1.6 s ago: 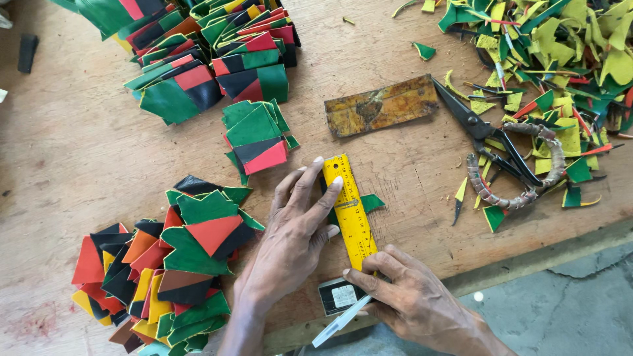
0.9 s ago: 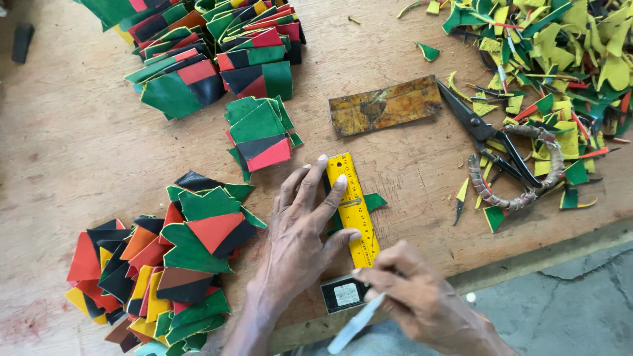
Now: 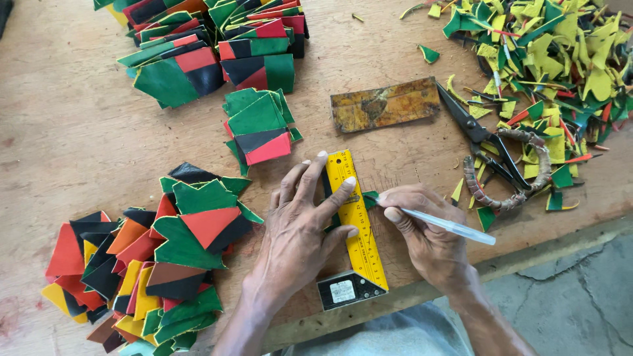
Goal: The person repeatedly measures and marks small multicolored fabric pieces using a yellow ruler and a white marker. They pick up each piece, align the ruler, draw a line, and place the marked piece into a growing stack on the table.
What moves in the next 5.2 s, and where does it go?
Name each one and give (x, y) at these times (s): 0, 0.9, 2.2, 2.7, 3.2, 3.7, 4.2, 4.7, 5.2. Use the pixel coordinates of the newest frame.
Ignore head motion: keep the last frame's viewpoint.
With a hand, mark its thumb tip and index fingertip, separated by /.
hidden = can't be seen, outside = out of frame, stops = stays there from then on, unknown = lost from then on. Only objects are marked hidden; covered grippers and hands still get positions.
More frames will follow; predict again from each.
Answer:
yellow try-square ruler with black handle: (355, 218) (392, 201) (411, 188) (409, 192) (344, 216) stops
white marker pen: (435, 222) (369, 280) (414, 271) (392, 274) (336, 312) stops
green fabric piece with red and black rectangles: (365, 202) (350, 207) (347, 201) (337, 187) stops
left hand: (353, 236)/(354, 185) (334, 229)/(331, 158) (345, 245)/(352, 196) (334, 234)/(335, 184) (320, 211)/(319, 180) (315, 204)/(330, 172) (310, 209)/(332, 175) stops
right hand: (387, 213)/(385, 202) (374, 287)/(375, 247) (410, 278)/(400, 238) (395, 278)/(393, 238) (354, 302)/(338, 268) stops

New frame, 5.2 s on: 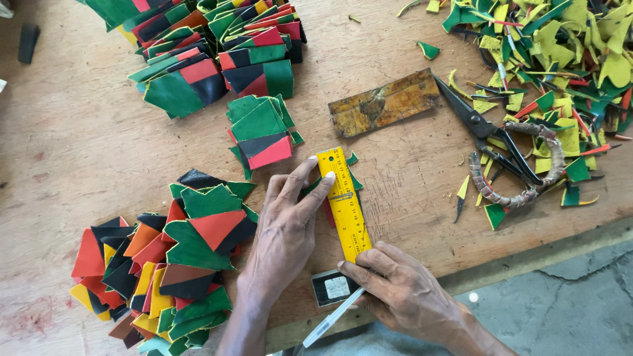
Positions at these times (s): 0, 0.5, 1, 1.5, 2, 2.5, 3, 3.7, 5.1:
yellow try-square ruler with black handle: (348, 214) (348, 214) (348, 213) (346, 213) (346, 213) (346, 215) (347, 215) (347, 216) (416, 200)
white marker pen: (339, 311) (338, 310) (468, 277) (436, 227) (428, 225) (419, 207) (406, 175) (408, 174) (402, 286)
left hand: (309, 213)/(331, 178) (333, 212)/(332, 177) (344, 230)/(332, 177) (344, 231)/(335, 181) (344, 231)/(334, 181) (345, 232)/(336, 182) (344, 231)/(335, 184) (344, 232)/(335, 183) (321, 213)/(311, 170)
right hand: (359, 303)/(342, 266) (357, 302)/(342, 266) (404, 262)/(388, 244) (383, 222)/(383, 211) (376, 221)/(377, 211) (369, 202)/(371, 194) (357, 175)/(360, 165) (359, 173)/(362, 165) (389, 284)/(397, 244)

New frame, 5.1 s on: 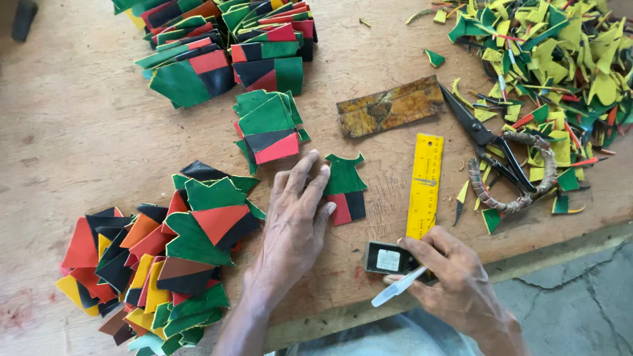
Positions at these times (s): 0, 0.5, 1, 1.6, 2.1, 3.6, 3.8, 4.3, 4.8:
yellow try-square ruler with black handle: (422, 200) (415, 195) (416, 193) (408, 192) (418, 197) (362, 213) stops
white marker pen: (405, 283) (393, 274) (392, 267) (396, 266) (405, 279) (356, 312) stops
green fabric piece with red and black rectangles: (344, 187) (327, 169) (277, 131) stops
green, orange and black fabric piece: (219, 216) (219, 216) (236, 210) (249, 219) (338, 206) (363, 193) stops
left hand: (331, 207)/(325, 164) (303, 178)/(299, 165) (231, 216)/(210, 174) (240, 217)/(235, 207) (337, 243)/(334, 180) (344, 217)/(352, 173) (339, 220)/(354, 176) (342, 220)/(353, 173) (359, 227)/(354, 171)
right hand: (392, 281)/(402, 242) (379, 272)/(391, 231) (390, 273)/(391, 231) (397, 275)/(394, 233) (411, 279)/(401, 239) (375, 302)/(354, 263) stops

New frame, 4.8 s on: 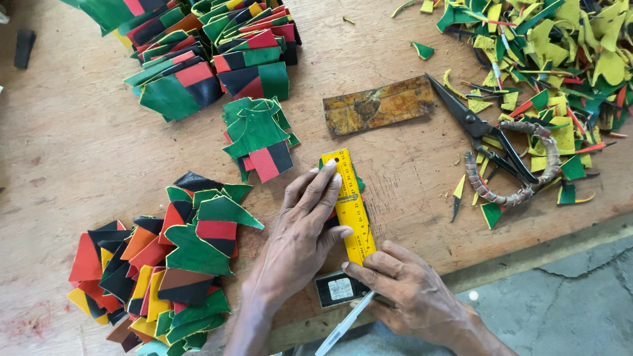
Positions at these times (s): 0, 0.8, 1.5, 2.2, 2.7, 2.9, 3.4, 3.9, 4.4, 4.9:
white marker pen: (351, 317) (352, 317) (351, 317) (444, 229) (434, 221) (436, 217) (426, 192) (412, 166) (412, 171) (431, 211)
green, orange and black fabric piece: (361, 195) (361, 194) (361, 195) (339, 199) stops
left hand: (347, 233)/(337, 177) (350, 235)/(338, 179) (349, 233)/(339, 179) (349, 232)/(345, 185) stops
right hand: (367, 305)/(346, 266) (366, 309)/(347, 268) (366, 306)/(346, 266) (395, 233)/(394, 221) (387, 221)/(387, 213) (388, 222)/(386, 216) (379, 197)/(379, 191) (367, 169)/(365, 164) (368, 171)/(365, 165) (384, 214)/(381, 207)

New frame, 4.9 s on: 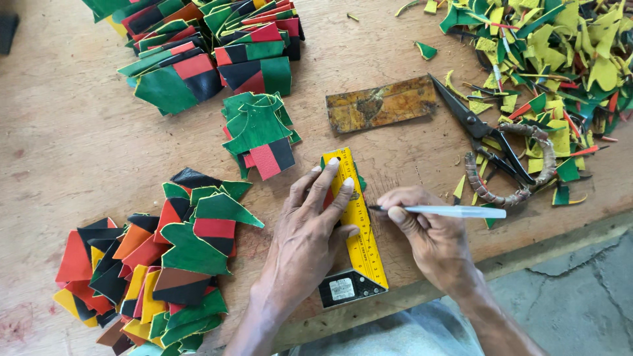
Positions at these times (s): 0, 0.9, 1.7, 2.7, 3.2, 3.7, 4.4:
yellow try-square ruler with black handle: (356, 217) (407, 202) (406, 202) (356, 219) stops
white marker pen: (437, 211) (396, 278) (399, 284) (354, 316) stops
green, orange and black fabric piece: (344, 199) (342, 210) (350, 219) (364, 195) stops
left hand: (353, 233)/(352, 183) (331, 226)/(318, 176) (336, 233)/(312, 186) (337, 230)/(336, 174) (335, 228)/(347, 185) stops
right hand: (390, 213)/(387, 206) (396, 295)/(391, 249) (405, 292)/(390, 251) (375, 302)/(350, 272) stops

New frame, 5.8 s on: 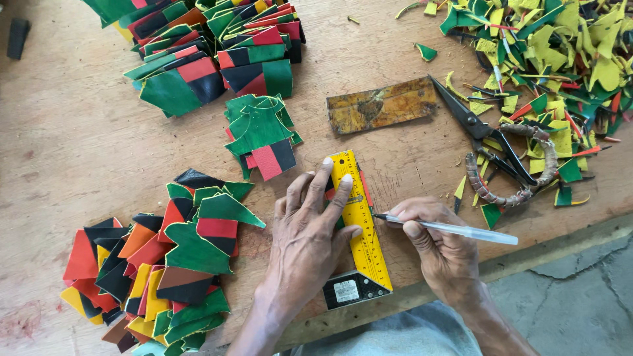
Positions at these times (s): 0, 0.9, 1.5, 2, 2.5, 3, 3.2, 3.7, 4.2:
yellow try-square ruler with black handle: (360, 218) (360, 218) (360, 217) (359, 218) (359, 219) (422, 206) (410, 192) (411, 195) (410, 190)
white marker pen: (446, 228) (426, 184) (419, 180) (425, 194) (451, 224) (383, 258) (387, 258) (395, 255) (394, 250)
green, orange and black fabric piece: (361, 195) (360, 194) (360, 194) (358, 195) (360, 195) (348, 201) (343, 199) (257, 152) (257, 152)
left hand: (356, 235)/(347, 182) (357, 235)/(345, 182) (356, 234)/(346, 181) (354, 236)/(344, 183) (355, 236)/(345, 184) (346, 227)/(318, 168) (341, 226)/(316, 176) (239, 158)/(199, 112) (220, 238)/(213, 211)
right hand: (405, 229)/(402, 218) (385, 181)/(386, 174) (378, 176)/(378, 169) (383, 190)/(383, 181) (401, 227)/(395, 224) (379, 279)/(388, 243) (385, 293)/(393, 235) (388, 280)/(395, 237) (387, 272)/(389, 227)

